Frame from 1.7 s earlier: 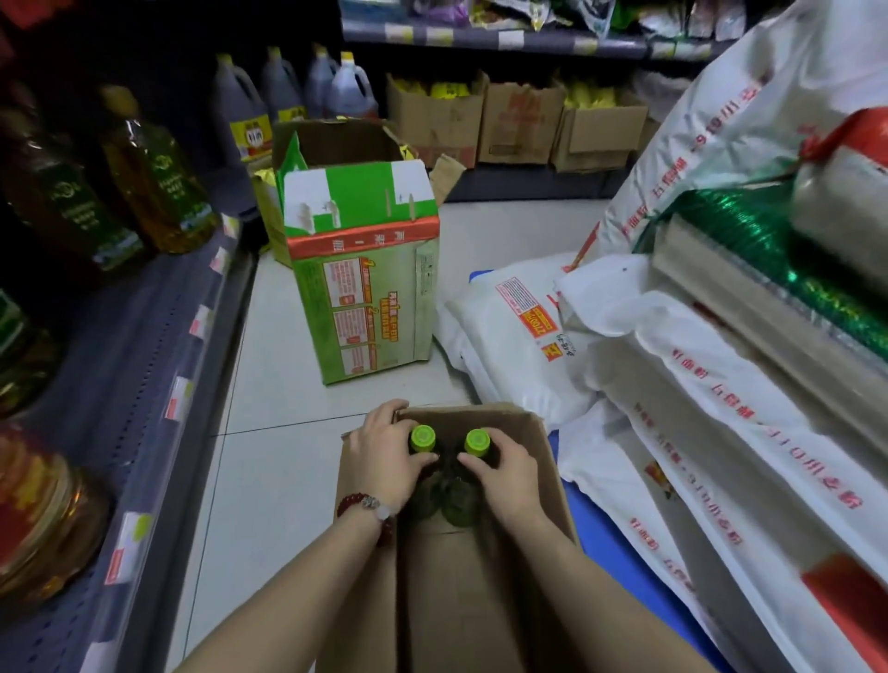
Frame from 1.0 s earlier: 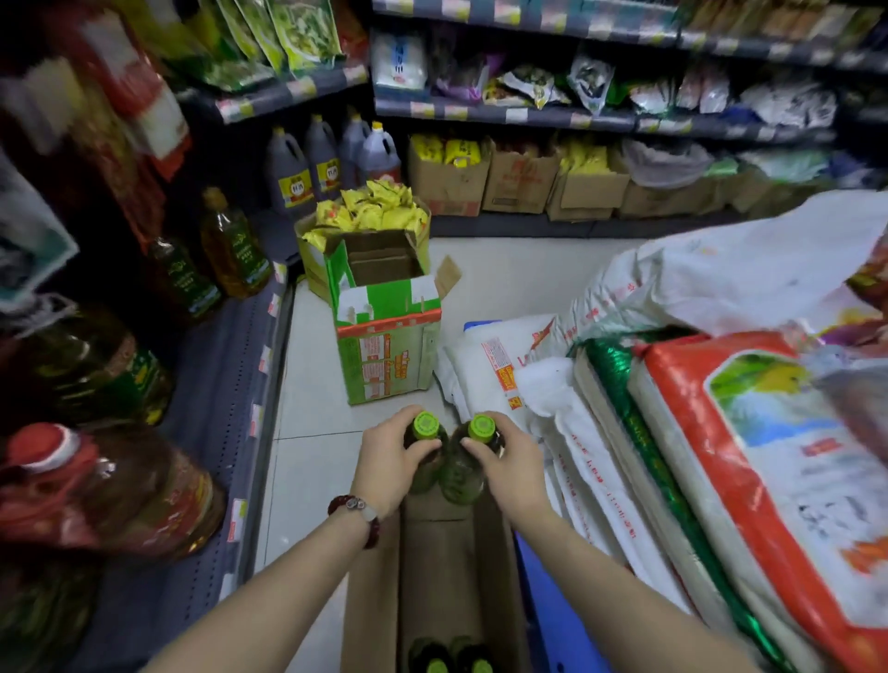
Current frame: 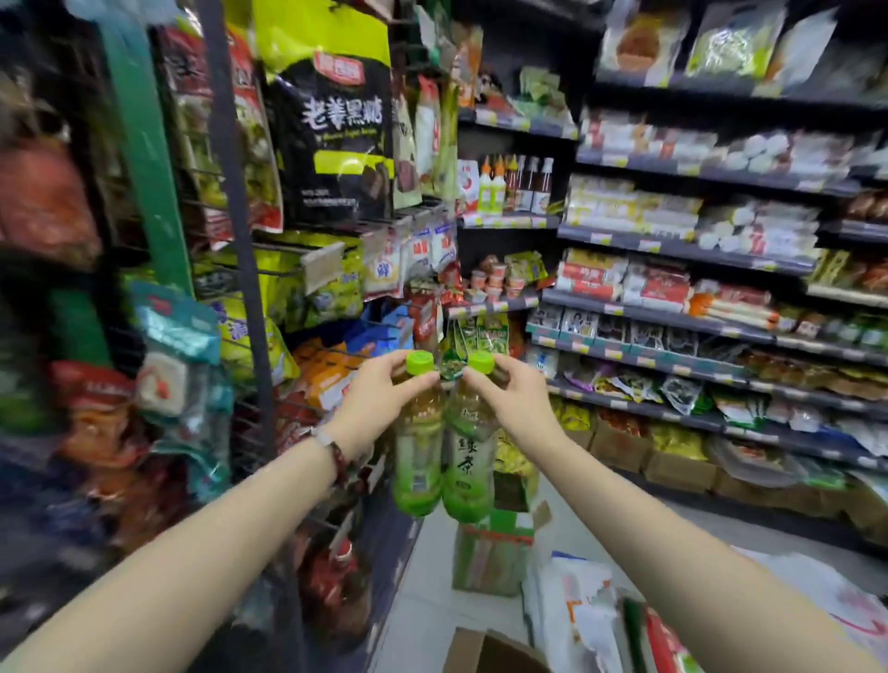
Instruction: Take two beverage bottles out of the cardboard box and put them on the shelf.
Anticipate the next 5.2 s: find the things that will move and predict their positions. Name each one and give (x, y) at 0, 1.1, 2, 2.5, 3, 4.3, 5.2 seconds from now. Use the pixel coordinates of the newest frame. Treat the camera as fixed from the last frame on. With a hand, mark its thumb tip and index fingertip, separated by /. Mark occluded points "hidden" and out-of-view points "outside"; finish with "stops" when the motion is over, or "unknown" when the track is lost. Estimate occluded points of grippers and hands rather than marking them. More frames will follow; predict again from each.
green tea bottle with green cap: (418, 437) outside outside outside outside outside outside
green tea bottle with green cap: (472, 440) outside outside outside outside outside outside
left hand: (439, 373)/(435, 362) outside outside outside outside outside outside
right hand: (459, 367)/(464, 368) outside outside outside outside outside outside

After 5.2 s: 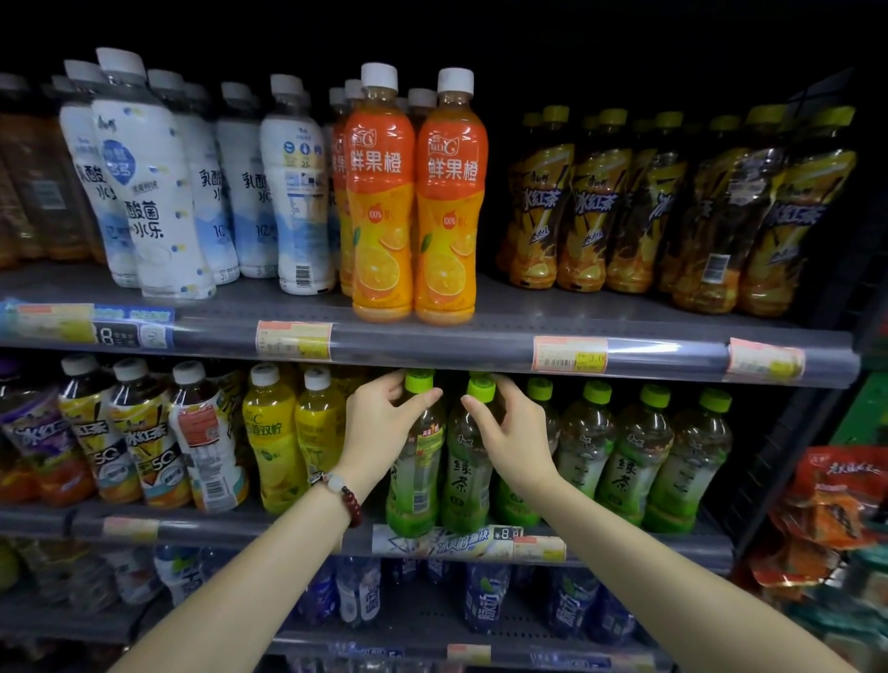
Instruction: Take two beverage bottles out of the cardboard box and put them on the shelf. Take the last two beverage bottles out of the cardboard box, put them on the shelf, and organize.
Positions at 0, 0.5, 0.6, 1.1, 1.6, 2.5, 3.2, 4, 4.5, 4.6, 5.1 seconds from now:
left hand: (438, 388)/(431, 372) (436, 385)/(428, 370) (436, 387)/(428, 371) (436, 378)/(422, 369) (434, 385)/(426, 370) (434, 429)/(407, 388) (540, 524)/(528, 487) outside outside outside outside
right hand: (466, 394)/(474, 369) (461, 385)/(470, 369) (462, 385)/(471, 370) (459, 387)/(467, 368) (458, 391)/(467, 371) (455, 413)/(470, 390) (565, 521)/(565, 477) outside outside outside outside

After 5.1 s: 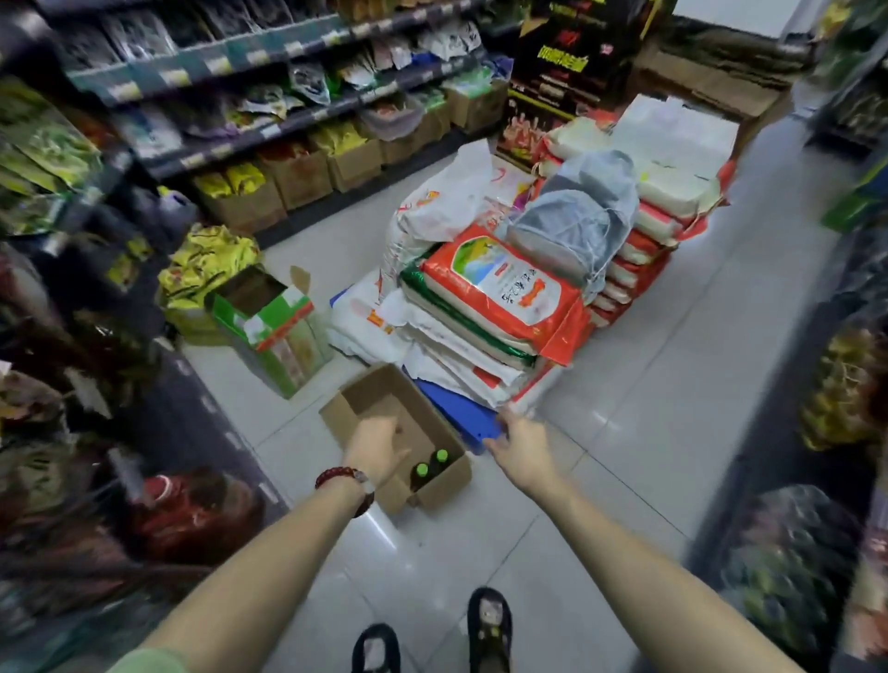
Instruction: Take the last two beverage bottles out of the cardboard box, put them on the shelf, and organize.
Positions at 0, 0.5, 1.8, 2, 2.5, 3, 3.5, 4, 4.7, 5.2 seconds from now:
green tea bottle with green cap: (420, 476) (420, 476) (412, 456) (404, 436) (369, 351) (294, 331) outside hidden hidden hidden
green tea bottle with green cap: (440, 462) (440, 462) (431, 450) (426, 427) (407, 331) (373, 268) outside hidden hidden hidden
left hand: (412, 446)/(401, 428) (425, 465)/(423, 456) (416, 442)/(412, 435) (408, 423)/(404, 414) (372, 311)/(362, 299) (251, 218)/(224, 184) unknown
right hand: (484, 440)/(496, 424) (459, 452)/(464, 442) (424, 438)/(428, 429) (418, 419)/(423, 406) (388, 307)/(391, 287) (283, 194)/(277, 148) unknown

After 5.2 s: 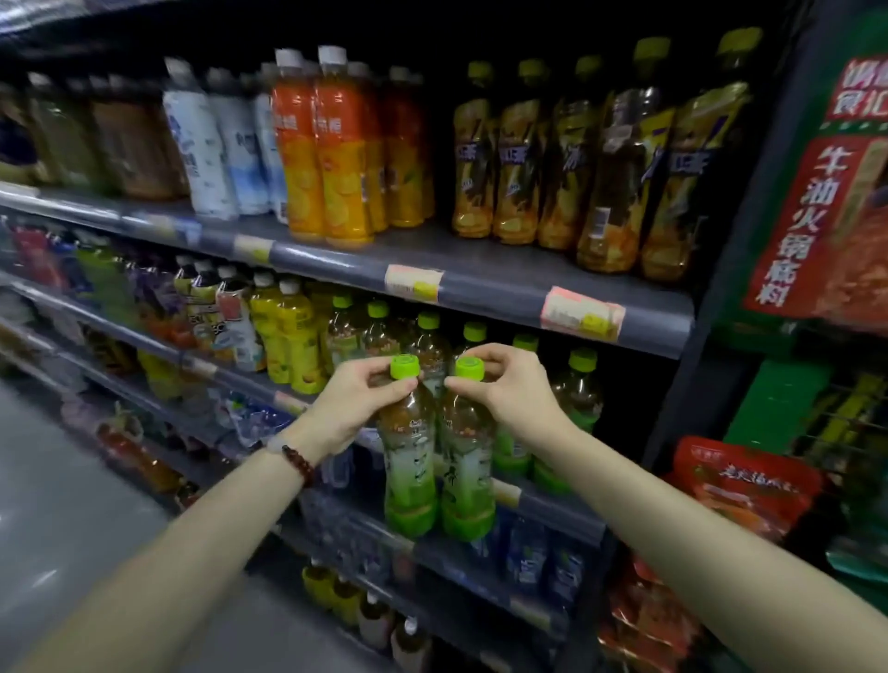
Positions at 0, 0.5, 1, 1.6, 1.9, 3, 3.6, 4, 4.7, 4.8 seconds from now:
green tea bottle with green cap: (409, 448) (382, 401) (387, 391) (387, 385) (382, 377) (390, 374) (399, 377) (405, 371) (412, 375) (414, 376)
green tea bottle with green cap: (468, 450) (425, 418) (421, 408) (416, 407) (417, 396) (431, 389) (434, 390) (444, 384) stops
left hand: (416, 383)/(422, 368) (403, 360)/(412, 340) (408, 354)/(418, 332) (405, 353)/(414, 325) (400, 343)/(409, 321) (414, 346)/(421, 326) (417, 380)/(420, 322) (426, 372)/(424, 313) (433, 375)/(431, 326) (434, 375)/(428, 327)
right hand: (442, 380)/(458, 360) (420, 366)/(442, 349) (423, 360)/(445, 345) (427, 356)/(442, 346) (427, 339)/(446, 329) (433, 343)/(444, 336) (420, 381)/(457, 340) (429, 368)/(474, 329) (435, 370)/(482, 338) (436, 369)/(483, 339)

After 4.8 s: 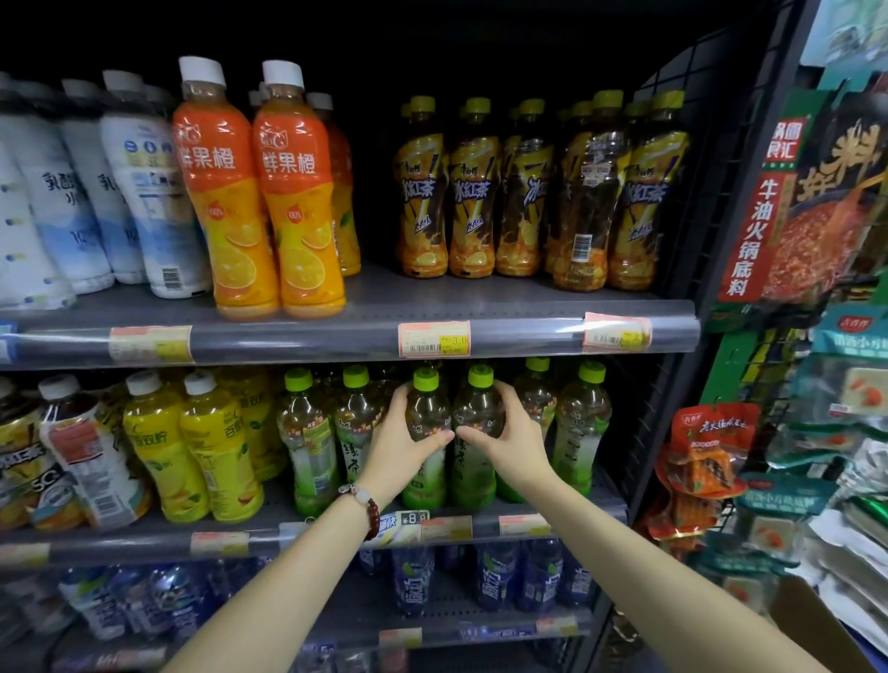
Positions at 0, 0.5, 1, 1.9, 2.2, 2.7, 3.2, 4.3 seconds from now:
left hand: (454, 433)/(418, 382) (453, 431)/(414, 384) (442, 437)/(406, 380) (450, 388)/(426, 378) (457, 420)/(426, 375) (454, 476)/(408, 440) (443, 476)/(414, 449) (435, 482)/(399, 451)
right hand: (458, 426)/(490, 378) (454, 428)/(492, 380) (456, 433)/(498, 389) (466, 387)/(496, 369) (468, 411)/(491, 371) (461, 465)/(500, 447) (468, 455)/(493, 441) (468, 476)/(487, 450)

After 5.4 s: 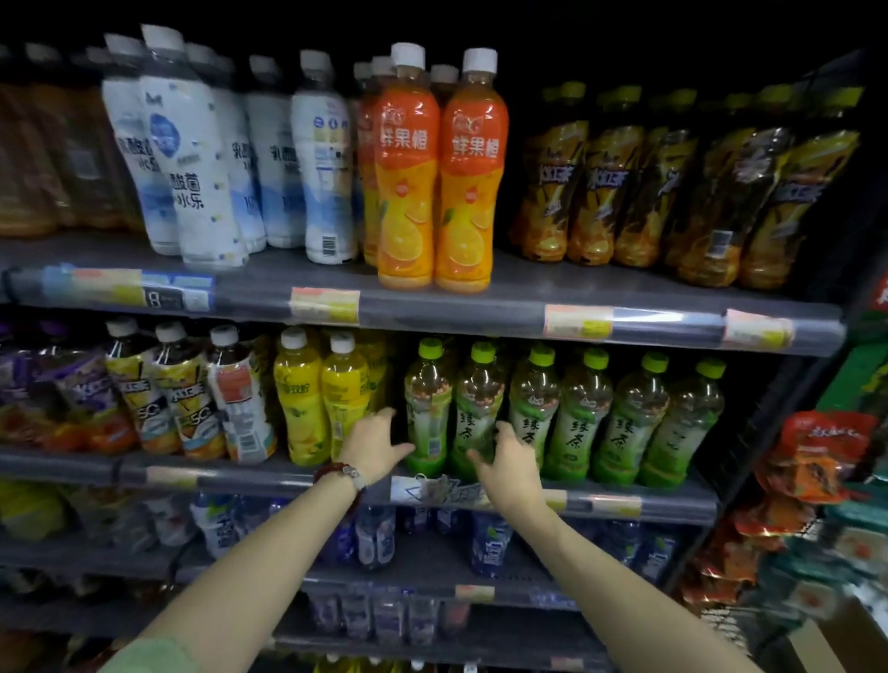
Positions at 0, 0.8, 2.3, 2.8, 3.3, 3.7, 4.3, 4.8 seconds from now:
left hand: (413, 443)/(391, 407) (444, 446)/(421, 408) (625, 487)/(609, 460) (647, 459)/(605, 437) (645, 446)/(602, 429) (644, 447)/(606, 431) (647, 453)/(607, 435) (641, 451)/(609, 442)
right hand: (471, 448)/(495, 422) (462, 432)/(484, 420) (673, 502)/(679, 486) (683, 459)/(699, 437) (674, 448)/(674, 424) stops

